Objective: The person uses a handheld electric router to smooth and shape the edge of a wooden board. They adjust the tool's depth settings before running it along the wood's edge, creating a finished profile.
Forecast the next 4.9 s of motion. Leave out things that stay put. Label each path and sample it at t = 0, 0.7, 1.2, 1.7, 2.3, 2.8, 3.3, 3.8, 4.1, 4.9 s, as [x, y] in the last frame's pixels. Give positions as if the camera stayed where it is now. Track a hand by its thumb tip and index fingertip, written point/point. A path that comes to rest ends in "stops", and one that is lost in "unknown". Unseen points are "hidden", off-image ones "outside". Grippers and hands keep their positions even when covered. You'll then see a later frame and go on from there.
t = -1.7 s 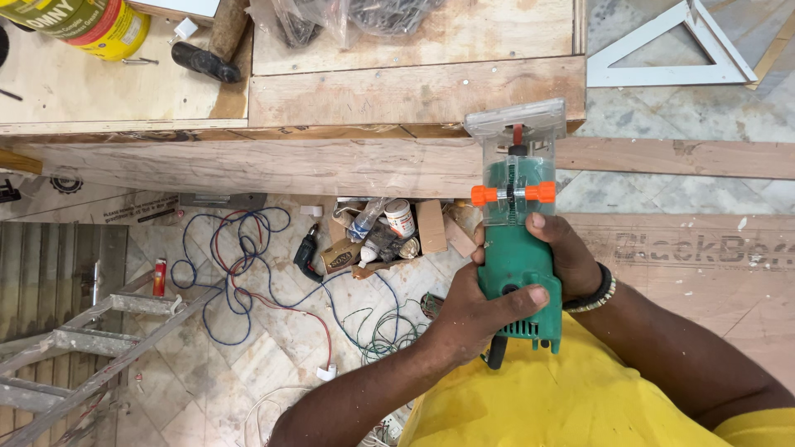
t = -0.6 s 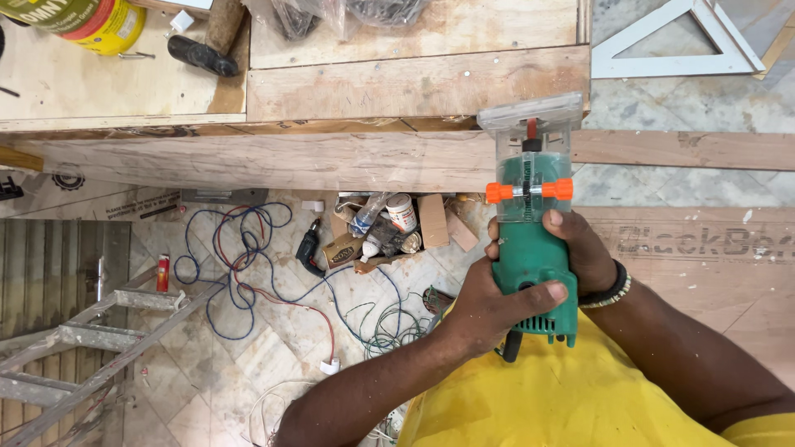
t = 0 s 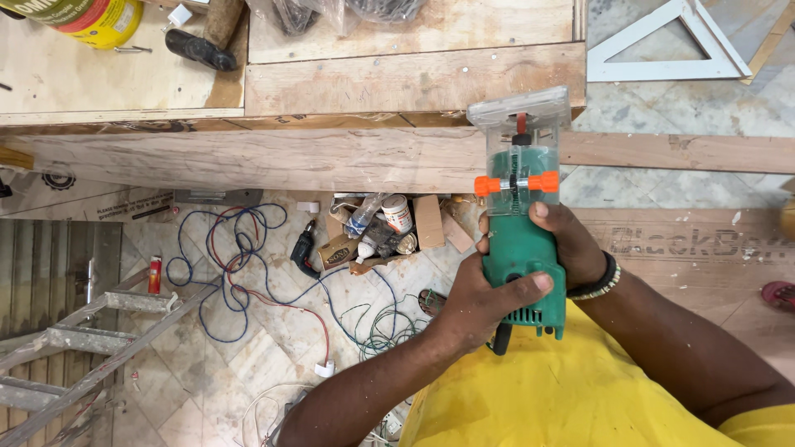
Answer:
green handheld trim router: [522, 219] [518, 216] [521, 219] [535, 216] [519, 220] [514, 222] [508, 222] [503, 223] [499, 223] [497, 225]
left hand: [542, 280]/[535, 254] [538, 277]/[532, 257] [543, 282]/[543, 270] [552, 279]/[553, 254] [536, 288]/[544, 263] [530, 289]/[541, 267] [525, 290]/[537, 267] [517, 290]/[531, 263] [513, 291]/[527, 264] [514, 294]/[531, 278]
right hand: [538, 206]/[487, 215] [534, 202]/[486, 212] [542, 205]/[487, 217] [554, 193]/[503, 185] [535, 197]/[492, 189] [528, 198]/[486, 190] [523, 199]/[483, 186] [518, 199]/[477, 187] stops

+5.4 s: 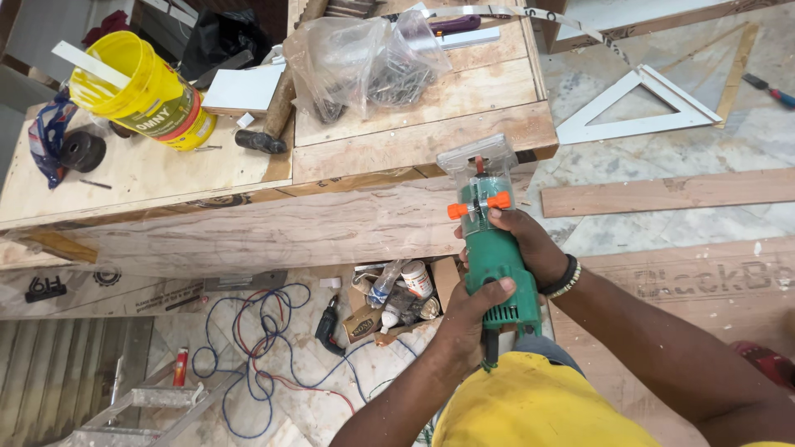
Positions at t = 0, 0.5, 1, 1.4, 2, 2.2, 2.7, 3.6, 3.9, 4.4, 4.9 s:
green handheld trim router: [489, 238] [486, 245] [482, 241] [480, 241] [477, 242] [477, 242] [476, 243] [499, 241] [520, 239] [524, 239] [504, 243]
left hand: [506, 281]/[522, 276] [499, 289]/[518, 284] [495, 284]/[514, 279] [493, 285]/[511, 281] [491, 288]/[510, 282] [489, 288]/[508, 282] [488, 289]/[507, 283] [519, 289]/[530, 282] [542, 287]/[551, 279] [544, 287]/[553, 279] [521, 292]/[537, 286]
right hand: [495, 213]/[463, 217] [491, 217]/[461, 234] [486, 214]/[457, 216] [484, 216]/[455, 216] [482, 217]/[454, 217] [481, 217]/[454, 218] [480, 218]/[452, 220] [506, 218]/[476, 220] [527, 216]/[494, 219] [533, 216]/[500, 216] [510, 219]/[481, 221]

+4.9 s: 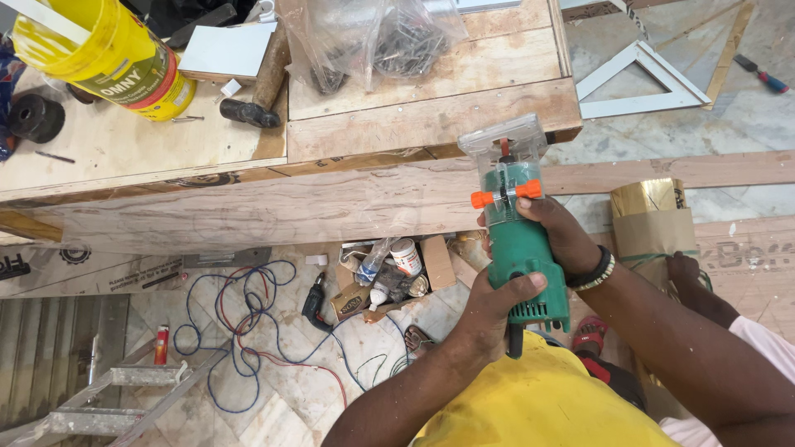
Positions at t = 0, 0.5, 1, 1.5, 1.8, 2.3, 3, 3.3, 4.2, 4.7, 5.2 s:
green handheld trim router: [515, 227] [498, 229] [487, 231] [485, 231] [483, 230] [477, 230] [468, 228] [467, 228] [496, 228] [490, 229] [474, 230]
left hand: [537, 279]/[549, 272] [514, 282]/[529, 271] [503, 282]/[521, 273] [501, 283]/[519, 276] [498, 283]/[517, 274] [490, 282]/[510, 273] [480, 281]/[502, 271] [479, 280]/[500, 268] [513, 277]/[528, 270] [503, 279]/[524, 271] [485, 282]/[506, 272]
right hand: [524, 202]/[489, 203] [505, 205]/[475, 204] [495, 207]/[464, 204] [493, 206]/[462, 203] [490, 205]/[462, 203] [484, 206]/[454, 203] [475, 204]/[446, 206] [471, 203]/[443, 207] [503, 202]/[471, 205] [496, 204]/[468, 202] [479, 208]/[453, 207]

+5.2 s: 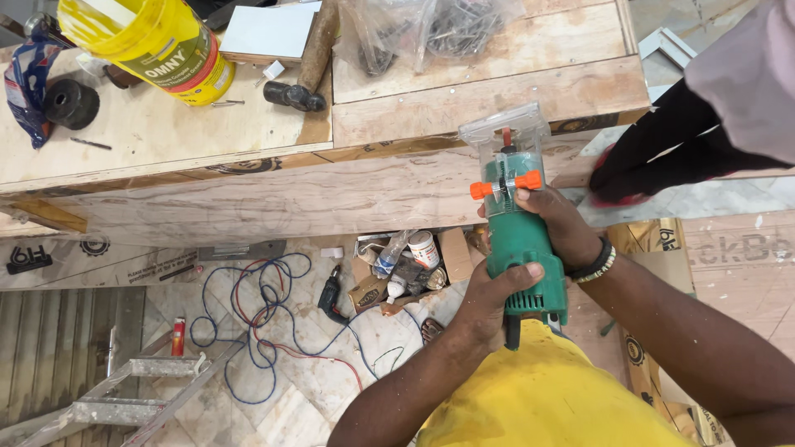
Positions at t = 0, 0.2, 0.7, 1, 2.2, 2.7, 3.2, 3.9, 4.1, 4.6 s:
green handheld trim router: [517, 219] [514, 218] [508, 216] [503, 213] [497, 209] [489, 217] [497, 218] [558, 212] [575, 214] [569, 205]
left hand: [533, 271]/[550, 261] [530, 270]/[544, 262] [524, 268]/[538, 260] [519, 266]/[536, 257] [516, 259]/[527, 246] [506, 267]/[522, 258] [514, 269]/[531, 259] [585, 262]/[593, 256] [606, 265]/[611, 260] [590, 258]/[597, 252]
right hand: [522, 195]/[490, 195] [520, 195]/[488, 195] [516, 192]/[483, 193] [511, 191]/[479, 190] [498, 190]/[475, 183] [496, 196]/[464, 204] [505, 197]/[474, 199] [566, 187]/[525, 193] [585, 192]/[542, 196] [584, 184]/[539, 180]

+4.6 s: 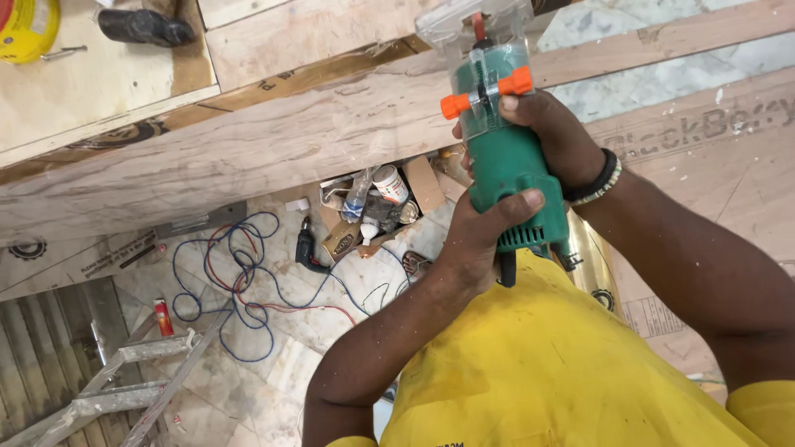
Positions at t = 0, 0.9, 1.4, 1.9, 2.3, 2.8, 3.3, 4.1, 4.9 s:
green handheld trim router: [501, 137] [426, 149] [411, 156] [402, 162] [386, 166] [370, 171] [371, 174] [367, 166] [382, 160]
left hand: [529, 200]/[542, 187] [446, 208]/[468, 195] [431, 212]/[457, 197] [428, 219]/[451, 201] [405, 225]/[431, 208] [387, 233]/[421, 215] [386, 235]/[419, 219] [384, 231]/[417, 211] [406, 222]/[433, 207]
right hand: [512, 107]/[466, 110] [426, 117]/[397, 120] [408, 125]/[383, 130] [397, 131]/[372, 134] [382, 137]/[359, 133] [367, 141]/[348, 135] [370, 144]/[352, 142] [364, 139]/[343, 135] [375, 132]/[357, 135]

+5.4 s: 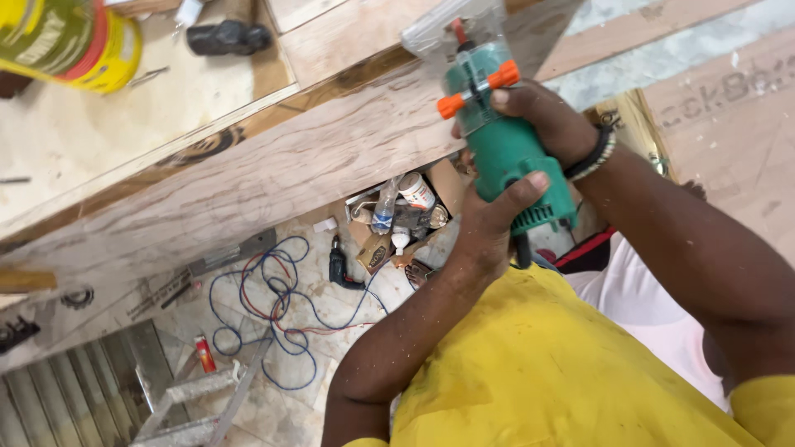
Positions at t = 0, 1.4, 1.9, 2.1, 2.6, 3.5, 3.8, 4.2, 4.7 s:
green handheld trim router: [496, 127] [534, 191] [519, 178] [508, 186] [493, 174] [495, 150] [495, 148] [469, 146] [463, 146]
left hand: [536, 182]/[540, 169] [555, 277]/[543, 228] [539, 268]/[528, 215] [516, 261]/[517, 218] [471, 201]/[504, 176] [493, 169]/[512, 131] [495, 165]/[511, 125] [463, 162]/[487, 114] [456, 163]/[481, 115]
right hand: [501, 99]/[460, 103] [534, 220]/[529, 162] [522, 205]/[515, 149] [504, 215]/[499, 151] [462, 179]/[468, 119] [470, 141]/[478, 106] [465, 135]/[472, 100] [432, 139]/[444, 93] [423, 137]/[438, 94]

